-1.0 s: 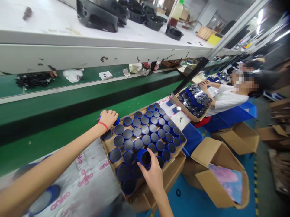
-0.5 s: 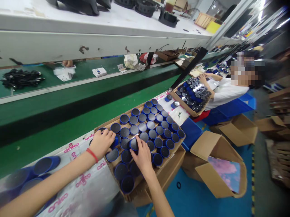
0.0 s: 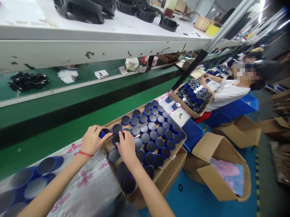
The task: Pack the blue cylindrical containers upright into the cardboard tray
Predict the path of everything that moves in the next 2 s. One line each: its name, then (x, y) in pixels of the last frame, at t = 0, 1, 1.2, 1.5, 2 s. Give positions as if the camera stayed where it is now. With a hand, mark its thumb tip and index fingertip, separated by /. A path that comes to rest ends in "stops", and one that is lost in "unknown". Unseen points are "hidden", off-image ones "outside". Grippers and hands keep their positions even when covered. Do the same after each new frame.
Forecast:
blue cylindrical container: hidden outside outside (27, 210) (46, 197)
blue cylindrical container: hidden (36, 190) (36, 190) (35, 189) (90, 177)
left hand: (112, 136)/(106, 129) (49, 206)/(23, 203) (45, 212)/(28, 206) (50, 208)/(39, 200) (49, 201)/(39, 185)
right hand: (117, 142)/(119, 131) (47, 193)/(21, 199) (42, 194)/(27, 188) (32, 197)/(35, 180) (74, 195)/(99, 163)

